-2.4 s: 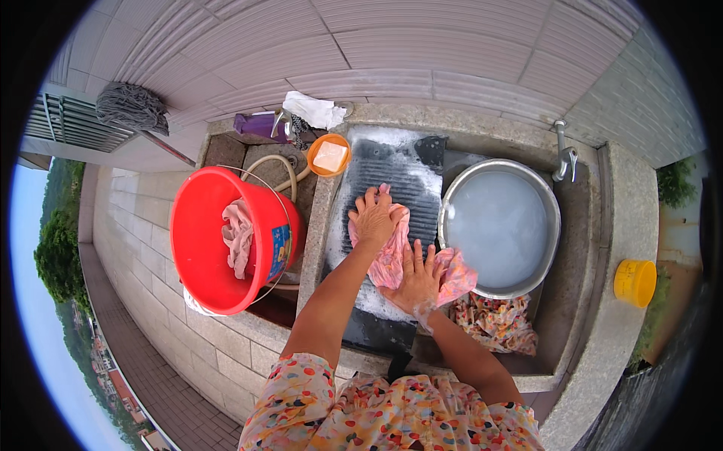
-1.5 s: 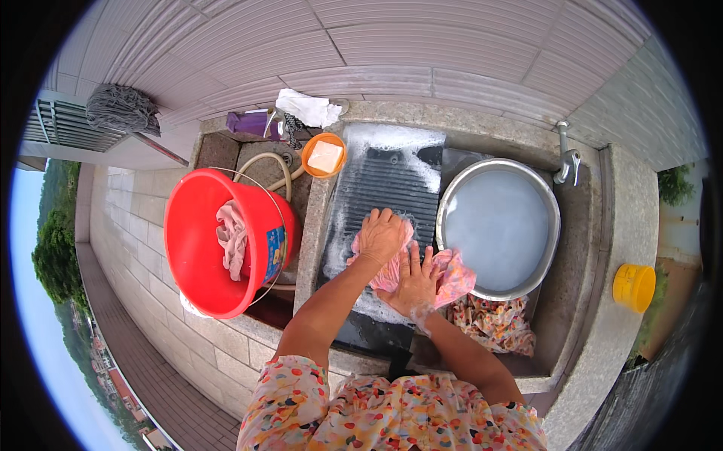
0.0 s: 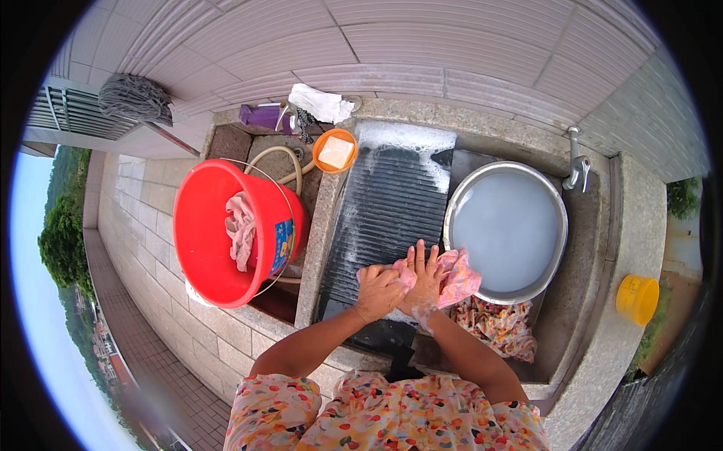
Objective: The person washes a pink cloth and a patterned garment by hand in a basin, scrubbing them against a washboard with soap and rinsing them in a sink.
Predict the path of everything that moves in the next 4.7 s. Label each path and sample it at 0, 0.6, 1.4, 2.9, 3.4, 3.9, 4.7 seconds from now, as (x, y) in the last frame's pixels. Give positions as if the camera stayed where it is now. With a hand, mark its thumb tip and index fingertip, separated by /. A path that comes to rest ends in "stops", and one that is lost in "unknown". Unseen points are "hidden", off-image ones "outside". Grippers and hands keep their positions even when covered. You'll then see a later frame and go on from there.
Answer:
pink patterned cloth: (435, 277) (440, 274) (432, 270) (430, 266) (430, 268) (444, 277) (456, 239)
left hand: (412, 275)/(408, 267) (412, 249)/(406, 245) (421, 244)/(406, 233) (413, 222)/(405, 215) (417, 210)/(404, 210) (409, 273)/(403, 274) (457, 197)/(460, 200)
right hand: (386, 285)/(414, 247) (386, 286)/(415, 248) (386, 285)/(415, 247) (386, 285)/(416, 247) (385, 285)/(416, 248) (391, 284)/(414, 249) (432, 259)/(457, 233)

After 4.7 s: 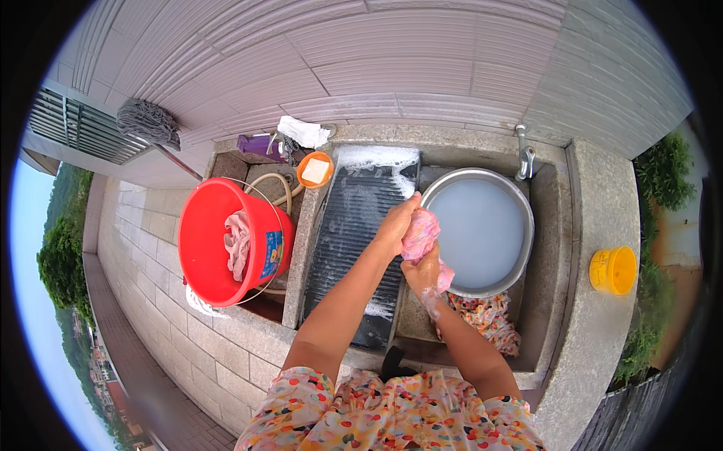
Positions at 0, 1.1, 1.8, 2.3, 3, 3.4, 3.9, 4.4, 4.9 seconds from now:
pink patterned cloth: (423, 239) (472, 243) (437, 220) (392, 251) (414, 267) (417, 271) (420, 275) (412, 275) (407, 274)
left hand: (417, 199)/(423, 204) (442, 256)/(441, 252) (429, 223)/(437, 218) (353, 234)/(355, 229) (392, 257)/(385, 253) (392, 274)/(383, 272) (396, 270)/(392, 264) (399, 242)/(390, 240) (402, 231)/(390, 230)
right hand: (403, 259)/(426, 235) (473, 265)/(480, 256) (456, 221)/(448, 234) (380, 297)/(392, 270) (373, 291)/(391, 258) (376, 285)/(401, 254) (374, 284)/(407, 251) (371, 283)/(402, 249) (370, 284)/(397, 254)

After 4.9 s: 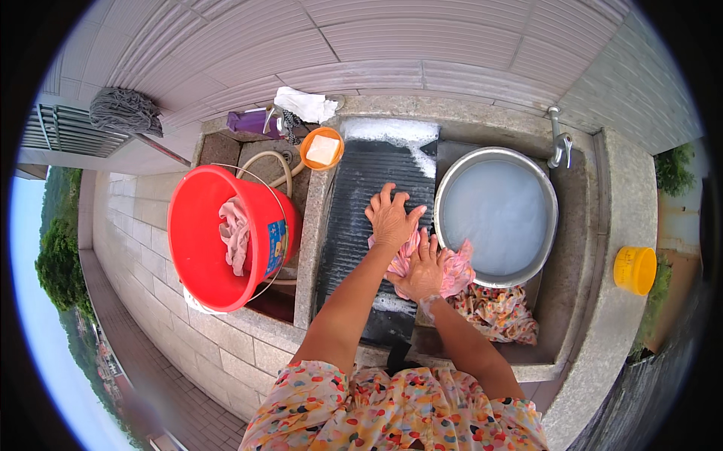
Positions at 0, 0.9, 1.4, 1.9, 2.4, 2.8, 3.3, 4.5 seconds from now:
pink patterned cloth: (427, 263) (435, 264) (437, 265) (436, 267) (441, 267) (440, 263) (512, 236) (496, 230)
left hand: (421, 215)/(407, 214) (414, 237)/(402, 237) (416, 247)/(406, 246) (416, 283)/(402, 280) (409, 247)/(404, 252) (408, 223)/(404, 230) (513, 185)/(494, 193) (488, 212)/(478, 193)
right hand: (387, 274)/(415, 240) (388, 277)/(418, 235) (393, 275)/(418, 235) (396, 272)/(415, 234) (394, 271)/(409, 240) (395, 269)/(417, 226) (525, 245)/(536, 213) (499, 231)/(514, 213)

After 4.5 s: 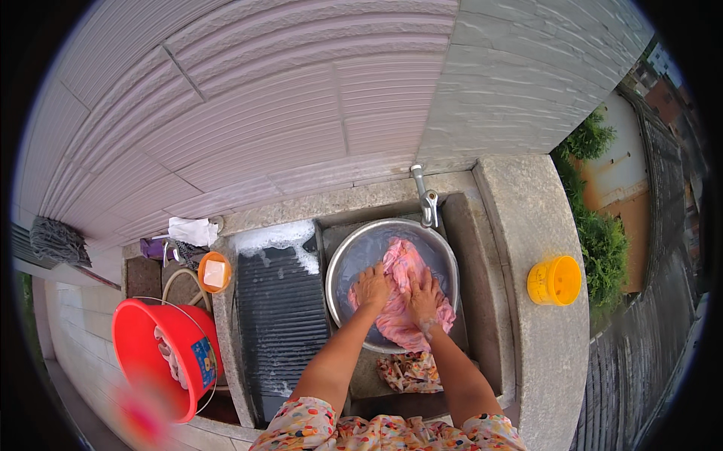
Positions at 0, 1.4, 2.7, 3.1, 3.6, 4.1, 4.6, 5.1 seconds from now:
pink patterned cloth: (402, 293) (397, 295) (396, 309) (394, 287) (387, 304) (406, 303) (398, 292) (402, 308)
left hand: (389, 280)/(375, 264) (369, 271)/(359, 260) (365, 283)/(359, 277) (388, 258)/(389, 243) (375, 283)/(366, 263) (449, 306)/(437, 311) (376, 265)/(371, 264) (389, 285)/(387, 284)
right hand: (406, 294)/(416, 272) (428, 289)/(449, 278) (441, 310)/(431, 311) (433, 318)/(447, 305) (404, 293)/(407, 282) (431, 283)/(411, 280) (428, 282)/(429, 279) (427, 277)/(418, 277)

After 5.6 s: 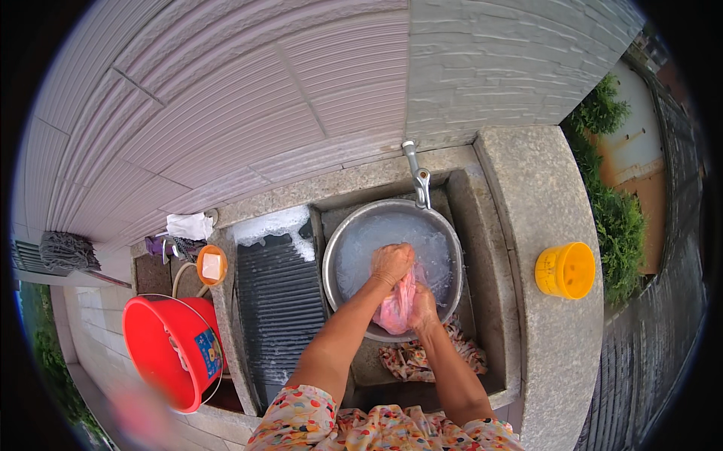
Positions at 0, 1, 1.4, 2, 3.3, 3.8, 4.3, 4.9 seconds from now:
pink patterned cloth: (396, 298) (392, 275) (404, 264) (389, 267) (404, 286) (398, 270) (408, 283) (388, 285)
left hand: (415, 253)/(406, 260) (343, 250)/(346, 247) (328, 233)/(332, 220) (365, 308)/(365, 299) (452, 315)/(437, 315) (383, 266)/(376, 243) (411, 287)/(406, 286) (379, 251)/(372, 243)
right hand: (414, 276)/(401, 274) (439, 261)/(440, 257) (486, 249)/(477, 246) (402, 317)/(402, 310) (434, 265)/(414, 253) (426, 270)/(429, 266) (433, 261)/(420, 257) (421, 264)/(419, 260)

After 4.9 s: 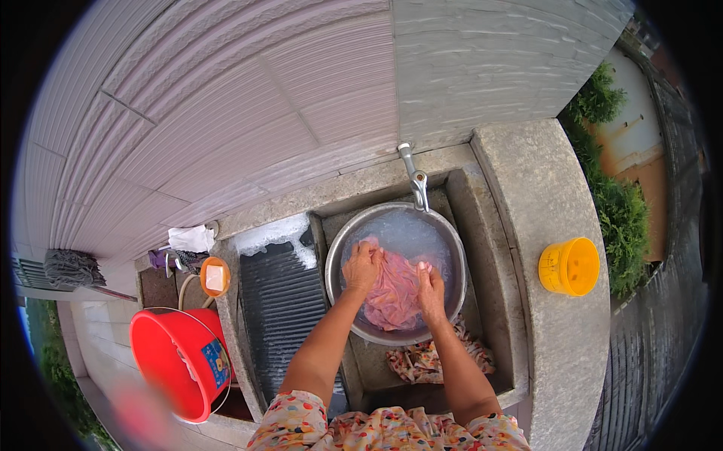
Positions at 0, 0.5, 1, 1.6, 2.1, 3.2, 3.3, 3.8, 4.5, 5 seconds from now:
pink patterned cloth: (392, 289) (399, 297) (401, 302) (396, 295) (412, 290) (375, 268) (378, 276) (399, 273) (415, 294) (396, 281)
left hand: (381, 255)/(374, 247) (387, 271)/(386, 269) (438, 270)/(428, 277) (386, 285)/(376, 271) (455, 304)/(444, 304) (391, 339)/(372, 309) (374, 304)/(357, 285) (380, 295)/(380, 276) (452, 322)/(452, 316) (363, 246)/(352, 245)
right hand: (424, 266)/(422, 262) (423, 265)/(421, 259) (435, 267)/(417, 263) (410, 280)/(415, 269) (441, 272)/(419, 262) (411, 291)/(440, 251) (423, 282)/(450, 248) (416, 290)/(414, 273) (427, 271)/(400, 267) (440, 278)/(430, 273)

